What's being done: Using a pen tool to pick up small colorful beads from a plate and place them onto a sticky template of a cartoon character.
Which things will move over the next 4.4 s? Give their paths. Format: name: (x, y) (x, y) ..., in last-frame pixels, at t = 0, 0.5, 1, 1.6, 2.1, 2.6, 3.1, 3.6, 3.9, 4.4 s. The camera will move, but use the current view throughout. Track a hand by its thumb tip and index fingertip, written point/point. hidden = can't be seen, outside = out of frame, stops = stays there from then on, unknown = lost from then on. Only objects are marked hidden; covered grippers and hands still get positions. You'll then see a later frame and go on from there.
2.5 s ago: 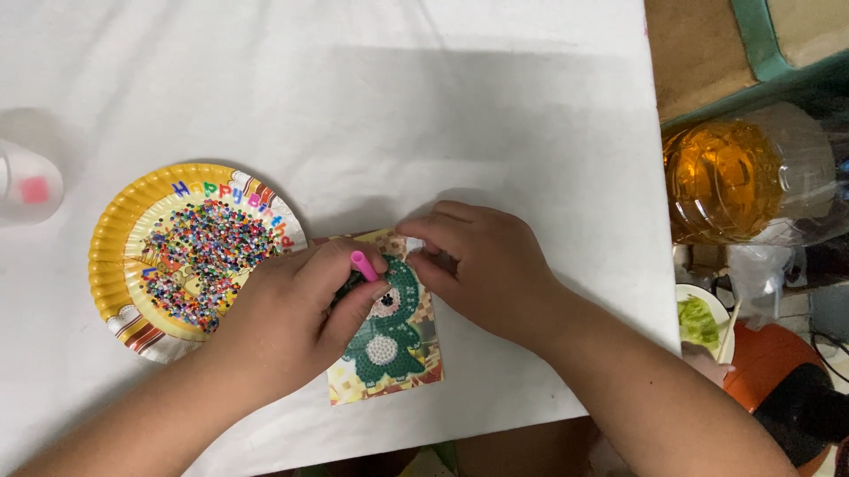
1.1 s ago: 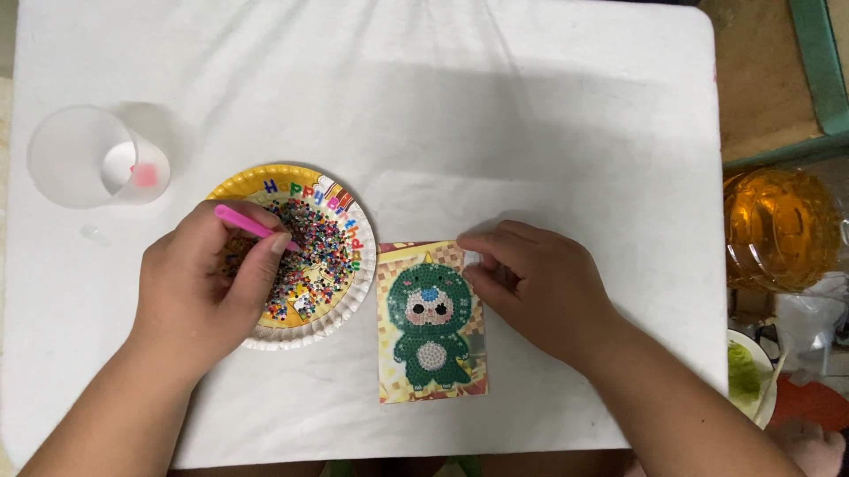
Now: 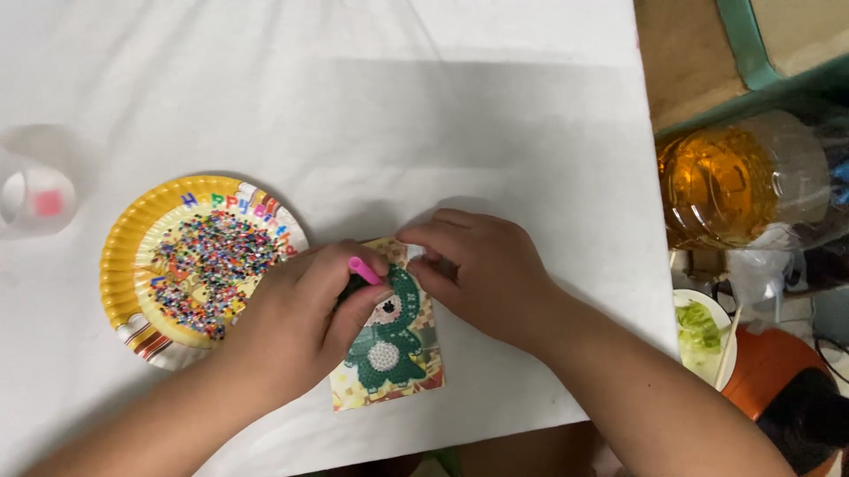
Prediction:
pink pen tool: (365, 272) (376, 275) (380, 274) (317, 271) (113, 248) (149, 251) (93, 251) (156, 258) (185, 268) (186, 269)
left hand: (382, 291)/(377, 271) (392, 294)/(381, 276) (393, 291)/(380, 277) (352, 292)/(342, 265) (153, 256)/(134, 247) (182, 261)/(170, 258) (121, 260)/(110, 246) (181, 272)/(170, 259) (211, 283)/(195, 273) (214, 281)/(200, 275)

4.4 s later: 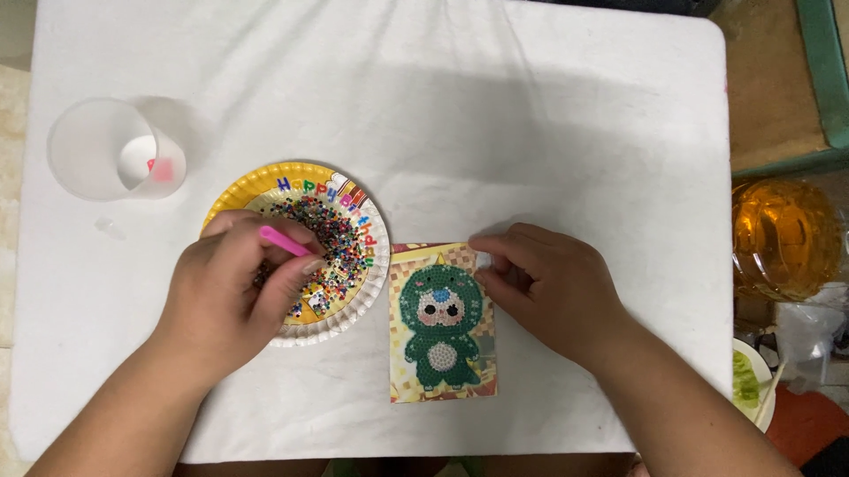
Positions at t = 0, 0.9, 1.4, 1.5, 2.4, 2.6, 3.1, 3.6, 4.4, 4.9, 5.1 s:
pink pen tool: (289, 245) (452, 287) (454, 288) (455, 288) (287, 190) (199, 194) (249, 228) (279, 236) (264, 239) (286, 239) (257, 224)
left hand: (311, 260)/(300, 253) (464, 302)/(457, 282) (466, 305)/(460, 282) (468, 306)/(462, 283) (331, 202)/(312, 181) (235, 198)/(218, 180) (273, 236)/(275, 230) (300, 250)/(300, 244) (279, 251)/(282, 239) (308, 248)/(302, 241) (277, 234)/(276, 228)

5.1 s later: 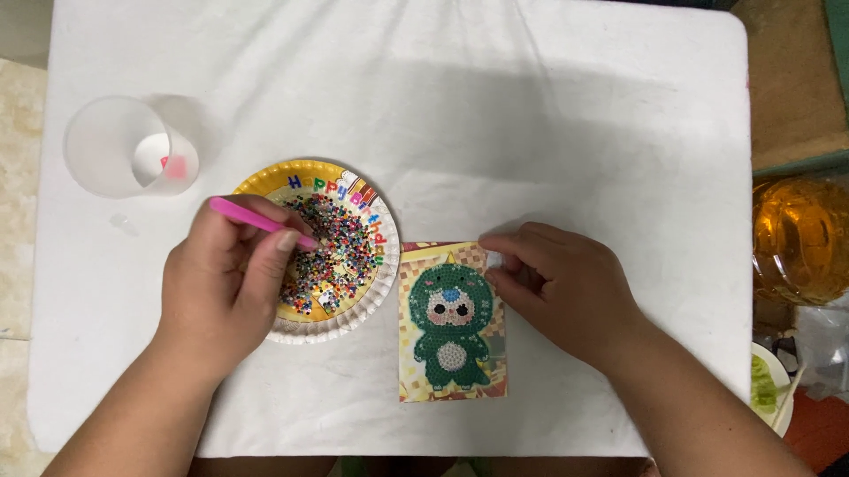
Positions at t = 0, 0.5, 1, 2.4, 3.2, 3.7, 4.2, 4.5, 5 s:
pink pen tool: (265, 223) (224, 202) (310, 257) (239, 211) (185, 206) (184, 248) (225, 258) (193, 241) (192, 244)
left hand: (285, 232)/(284, 226) (246, 211)/(247, 208) (319, 267)/(327, 274) (251, 216)/(265, 219) (214, 217)/(211, 213) (204, 256)/(207, 249) (239, 272)/(250, 256) (206, 246)/(219, 238) (211, 248)/(213, 241)

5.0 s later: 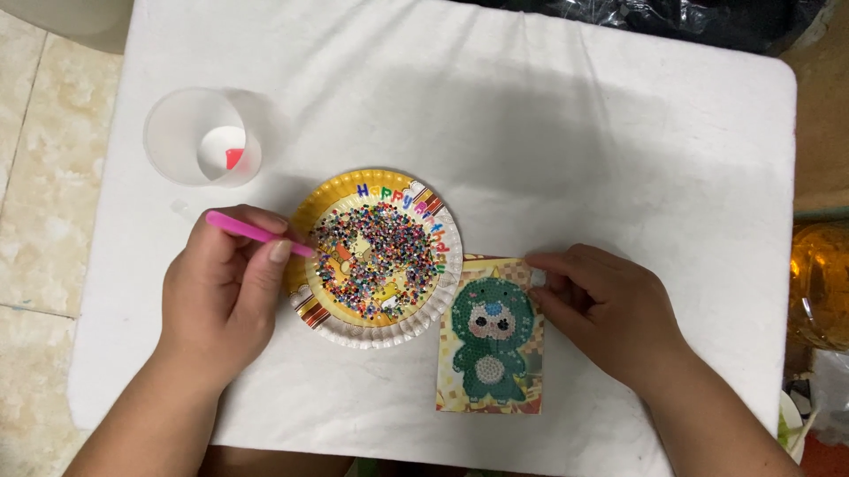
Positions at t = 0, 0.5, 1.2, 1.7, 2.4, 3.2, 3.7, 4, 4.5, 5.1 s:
pink pen tool: (260, 235) (265, 218) (307, 189) (299, 186) (518, 307) (522, 309) (503, 293) (349, 190) (291, 176) (310, 174)
left hand: (278, 240)/(278, 234) (281, 222)/(285, 216) (323, 201)/(325, 194) (315, 195)/(323, 195) (529, 324)/(530, 306) (531, 323)/(530, 305) (513, 310)/(520, 294) (364, 189)/(362, 174) (311, 180)/(313, 175) (325, 183)/(324, 168)

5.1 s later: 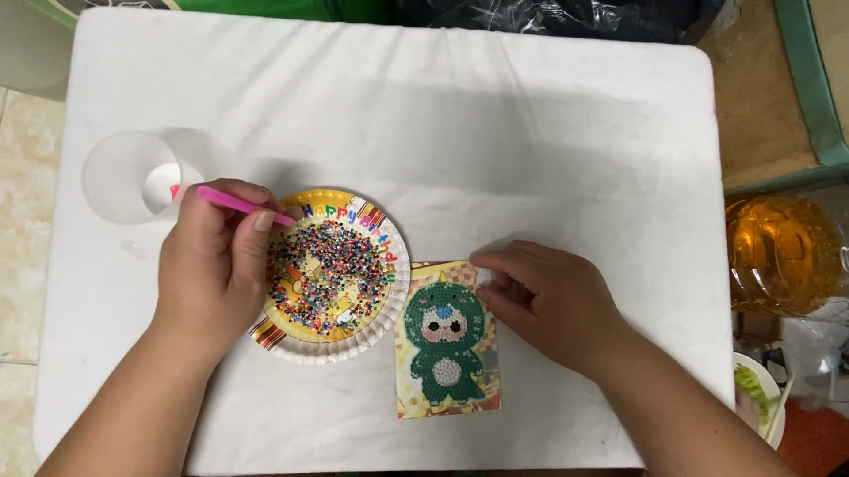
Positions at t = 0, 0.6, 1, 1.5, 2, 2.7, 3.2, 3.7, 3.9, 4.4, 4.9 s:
pink pen tool: (245, 207) (265, 229) (264, 238) (295, 230) (303, 233) (447, 334) (457, 328) (458, 325) (459, 324) (276, 237) (288, 237)
left hand: (262, 213)/(259, 199) (272, 233)/(293, 246) (266, 241)/(279, 241) (309, 242)/(308, 234) (316, 245)/(316, 240) (462, 346)/(456, 334) (469, 337)/(468, 322) (469, 335)/(466, 323) (468, 335)/(467, 320) (296, 243)/(296, 230) (303, 246)/(303, 237)

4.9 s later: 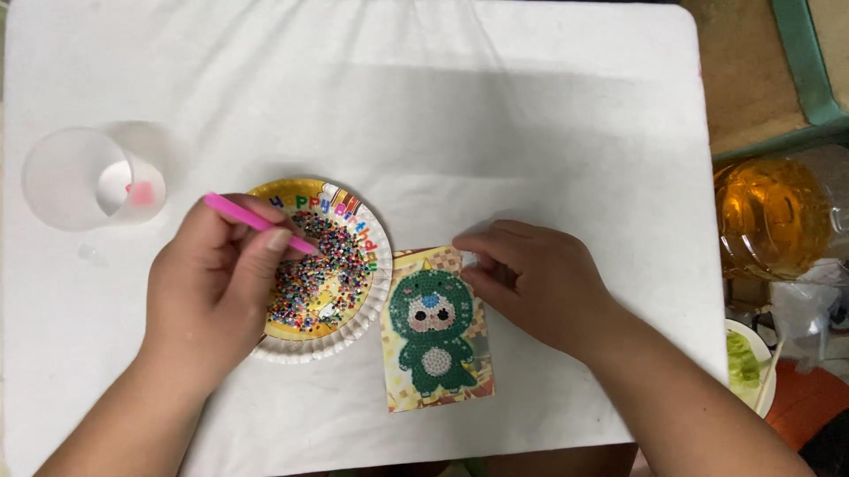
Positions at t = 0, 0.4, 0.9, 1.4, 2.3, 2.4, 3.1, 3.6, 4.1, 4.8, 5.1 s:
pink pen tool: (260, 224) (281, 237) (267, 243) (280, 252) (259, 239) (259, 240) (283, 240) (293, 248) (179, 224) (242, 247) (262, 271)
left hand: (277, 232)/(277, 223) (297, 249)/(296, 243) (284, 253)/(280, 258) (293, 260)/(307, 269) (270, 249)/(275, 261) (267, 248)/(270, 260) (284, 256)/(291, 247) (290, 268)/(296, 255) (205, 235)/(218, 233) (249, 246)/(252, 259) (272, 242)/(304, 272)

